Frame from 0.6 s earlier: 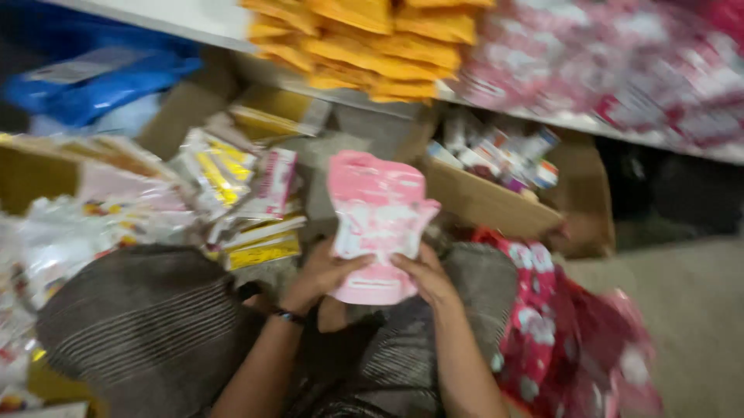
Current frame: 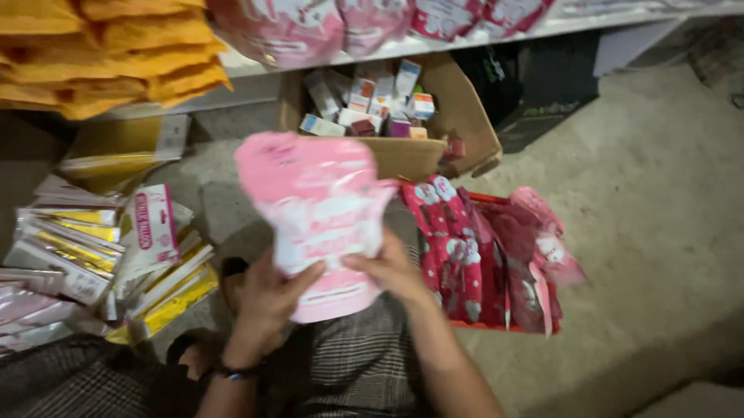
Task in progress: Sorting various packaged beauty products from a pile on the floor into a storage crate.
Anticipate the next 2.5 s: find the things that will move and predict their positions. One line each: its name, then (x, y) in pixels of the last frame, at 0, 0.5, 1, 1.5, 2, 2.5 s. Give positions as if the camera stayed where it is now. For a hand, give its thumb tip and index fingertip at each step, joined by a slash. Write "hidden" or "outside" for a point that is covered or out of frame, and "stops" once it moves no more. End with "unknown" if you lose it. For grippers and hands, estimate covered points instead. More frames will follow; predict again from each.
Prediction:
light pink shaped product pouch: (319, 225) (547, 232) (531, 265) (499, 252) (497, 248) (457, 287)
left hand: (323, 268)/(315, 244) (511, 254)/(504, 215) (463, 292)/(466, 288) (466, 297)/(464, 295) (468, 305)/(474, 291) (398, 288)/(398, 268)
right hand: (347, 261)/(349, 231) (534, 267)/(558, 254) (527, 299)/(551, 283) (487, 288)/(518, 274) (484, 281)/(506, 269) (427, 288)/(437, 261)

